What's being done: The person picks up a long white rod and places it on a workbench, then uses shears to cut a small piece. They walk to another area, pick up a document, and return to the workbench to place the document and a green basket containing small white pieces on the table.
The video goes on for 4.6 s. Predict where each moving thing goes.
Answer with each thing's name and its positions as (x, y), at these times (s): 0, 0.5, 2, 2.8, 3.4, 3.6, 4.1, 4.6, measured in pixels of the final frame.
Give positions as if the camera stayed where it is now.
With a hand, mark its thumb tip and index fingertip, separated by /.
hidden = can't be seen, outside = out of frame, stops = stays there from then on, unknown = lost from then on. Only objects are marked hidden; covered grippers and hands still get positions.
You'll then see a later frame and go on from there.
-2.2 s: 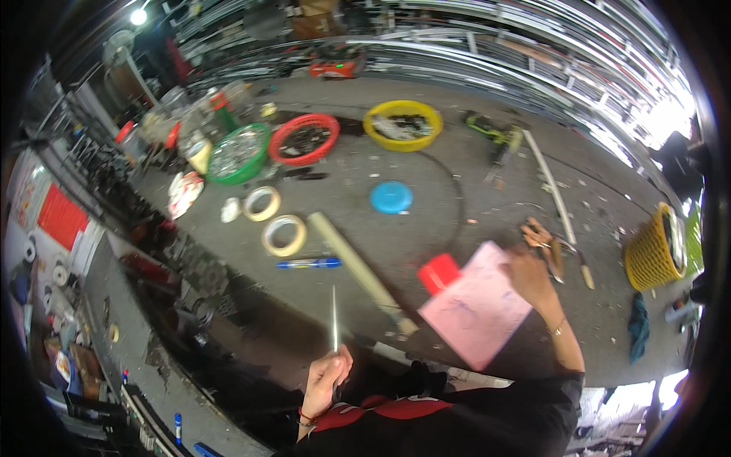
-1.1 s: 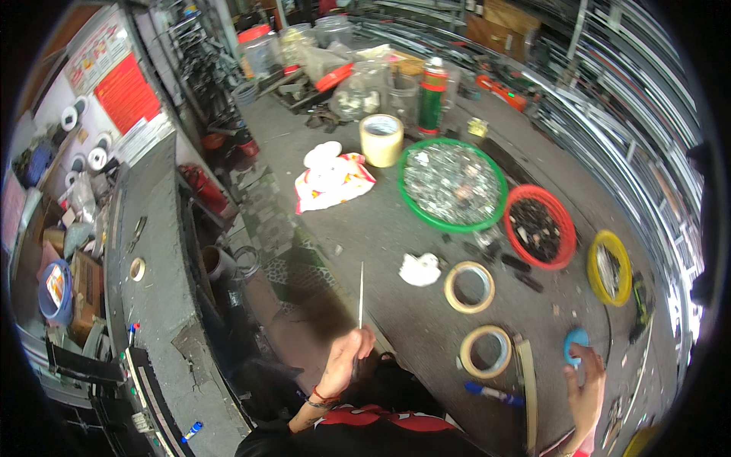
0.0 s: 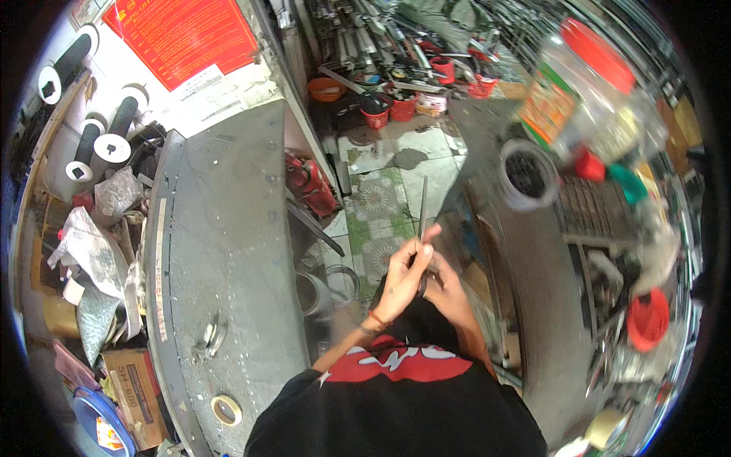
black-handled scissors: (421, 242) (414, 86) (619, 112) (647, 188) (664, 236) stops
pink-based paper spike: hidden hidden (654, 207) (654, 207) (654, 207) (654, 207) (659, 227) (652, 269)
left hand: (424, 246)/(428, 261) (380, 43)/(387, 50) (628, 100)/(625, 98) (646, 201)/(648, 204) (672, 222)/(672, 222) (661, 195)/(664, 198) (640, 188)/(645, 195) (647, 198)/(647, 199)
right hand: (416, 280)/(421, 246) (397, 86)/(403, 81) (616, 95)/(617, 106) (649, 173)/(653, 180) (669, 199)/(668, 197) (663, 191)/(660, 186) (668, 221)/(661, 223) (652, 224)/(644, 222)

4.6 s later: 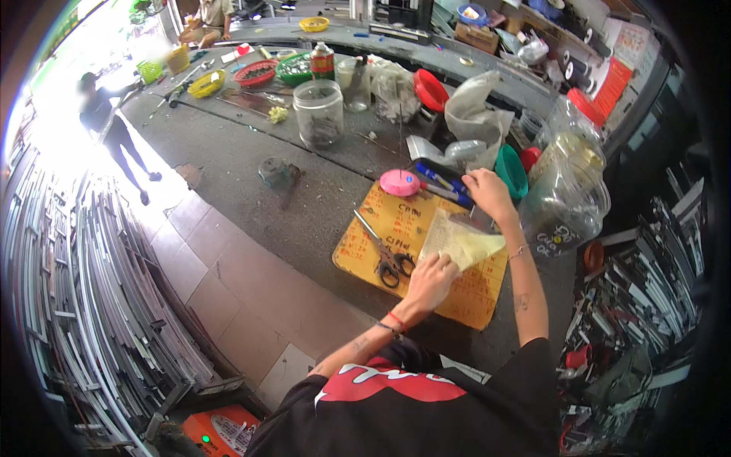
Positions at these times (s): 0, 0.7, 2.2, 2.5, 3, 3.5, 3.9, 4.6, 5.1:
yellow paper form: (457, 243) (460, 261) (113, 196) (106, 177) (106, 148) (102, 137) (105, 132) (138, 124) (156, 116)
left hand: (452, 276)/(452, 274) (462, 304)/(479, 287) (124, 226)/(121, 217) (119, 235)/(119, 232) (98, 183)/(99, 181) (101, 161)/(105, 163) (101, 146)/(106, 148) (137, 133)/(136, 138) (152, 124)/(152, 132)
right hand: (464, 178)/(469, 180) (478, 193)/(483, 205) (115, 179)/(119, 182) (109, 161)/(111, 165) (105, 135)/(108, 137) (102, 126)/(104, 128) (106, 120)/(109, 121) (139, 118)/(142, 121) (163, 111)/(166, 117)

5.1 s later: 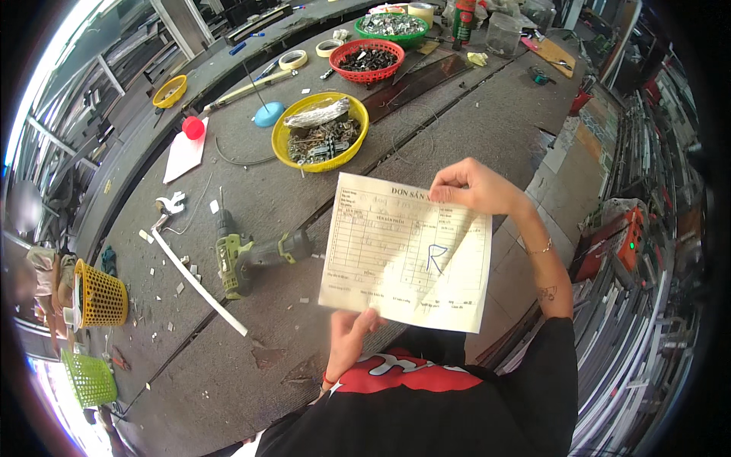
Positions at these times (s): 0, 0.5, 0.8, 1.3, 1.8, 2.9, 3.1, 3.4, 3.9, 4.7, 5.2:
yellow paper form: (407, 252) (417, 189) (387, 232) (372, 406) (376, 405) (397, 447) (398, 448) (402, 451) (401, 452) (380, 418) (374, 422)
left hand: (370, 313)/(381, 320) (431, 251)/(433, 248) (435, 282)/(440, 278) (425, 398)/(425, 385) (406, 412)/(405, 401) (421, 434)/(434, 420) (423, 433)/(436, 420) (425, 435)/(440, 421) (423, 436)/(438, 423) (409, 425)/(417, 417) (401, 433)/(410, 426)
right hand: (432, 200)/(434, 205) (392, 128)/(396, 132) (328, 170)/(334, 174) (284, 411)/(294, 402) (310, 385)/(319, 376) (318, 376)/(315, 372) (320, 377)/(316, 374) (319, 376)/(316, 372) (318, 376)/(314, 372) (371, 392)/(383, 386) (375, 394)/(387, 388)

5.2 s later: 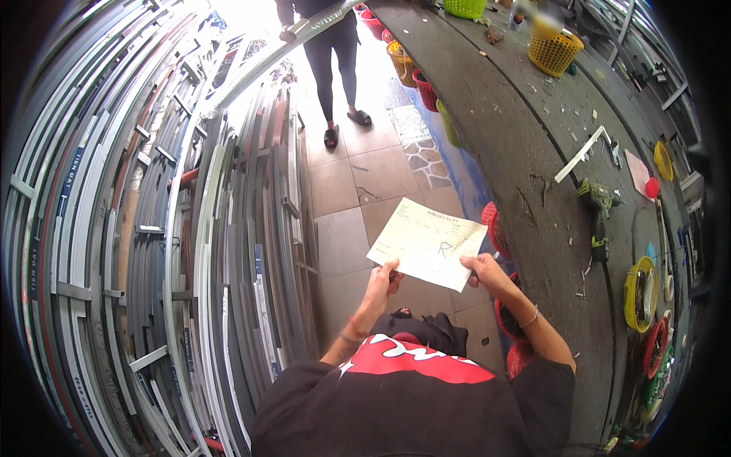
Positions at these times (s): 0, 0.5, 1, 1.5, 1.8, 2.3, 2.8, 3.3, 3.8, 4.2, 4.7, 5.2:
yellow paper form: (427, 243) (426, 213) (418, 96) (379, 33) (362, 24) (347, 15) (379, 3) (381, 4) (345, 18) (334, 13) (332, 12) (308, 31)
left hand: (395, 260)/(397, 272) (379, 225)/(383, 235) (332, 154)/(338, 161) (309, 117)/(316, 119) (289, 76)/(294, 78) (297, 91)/(299, 90) (329, 79)/(330, 77) (320, 84)/(321, 82) (307, 66)/(307, 67) (340, 55)/(328, 56) (332, 54)/(327, 52) (299, 56)/(296, 60)
right hand: (463, 260)/(460, 273) (462, 236)/(471, 249) (429, 68)/(437, 78) (393, 29)/(396, 36) (373, 18)/(377, 25) (363, 10)/(367, 19) (392, 2)/(392, 10) outside/(385, 4) (361, 20)/(357, 23) (351, 19)/(348, 23) (341, 9)/(335, 11) outside

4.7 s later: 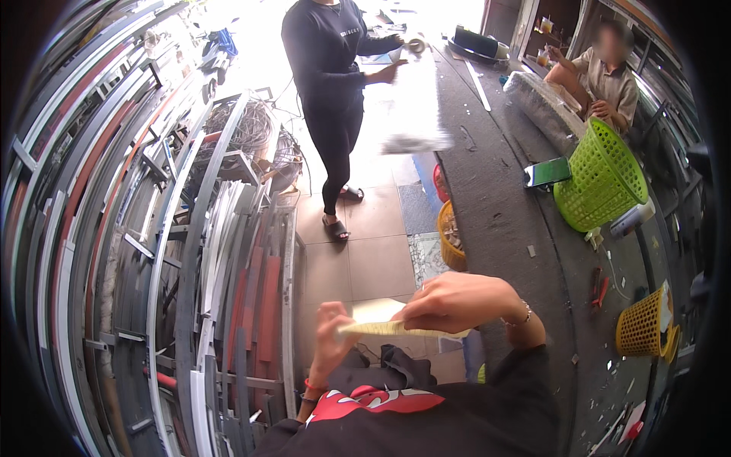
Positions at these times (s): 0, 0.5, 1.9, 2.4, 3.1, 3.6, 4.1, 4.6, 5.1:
yellow paper form: (386, 320) (318, 261) (382, 299) (426, 168) hidden hidden hidden hidden hidden
left hand: (362, 333)/(353, 324) (300, 274)/(294, 281) (390, 267)/(394, 259) (372, 232)/(373, 228) (379, 412)/(379, 408) (367, 401)/(368, 402) (343, 388)/(345, 389) (325, 385)/(325, 385) (353, 402)/(353, 403)
right hand: (411, 322)/(394, 317) outside outside outside outside outside (428, 434)/(425, 433) (499, 382)/(501, 380) (499, 372)/(504, 369)

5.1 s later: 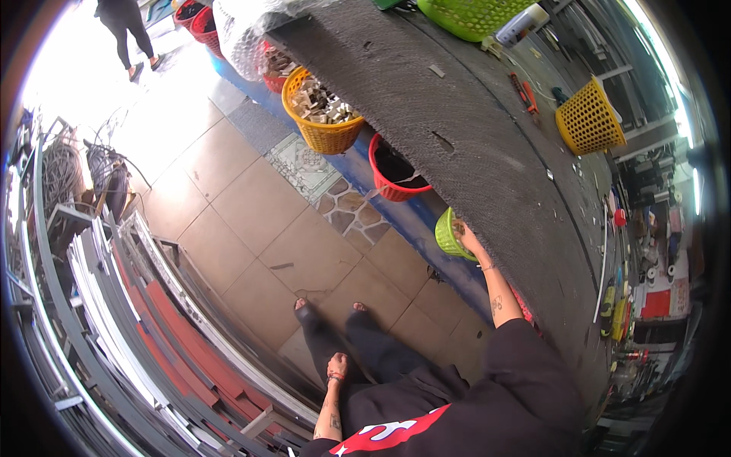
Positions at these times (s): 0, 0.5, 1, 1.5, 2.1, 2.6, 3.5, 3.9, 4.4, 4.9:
right hand: (456, 229)/(458, 223) (457, 237)/(458, 229) (474, 231)/(473, 232) (492, 226)/(489, 224) (473, 222)/(466, 218) (474, 231)/(468, 225) (485, 231)/(484, 221) (498, 245)/(500, 236) (483, 247)/(477, 242) (486, 255)/(480, 248)

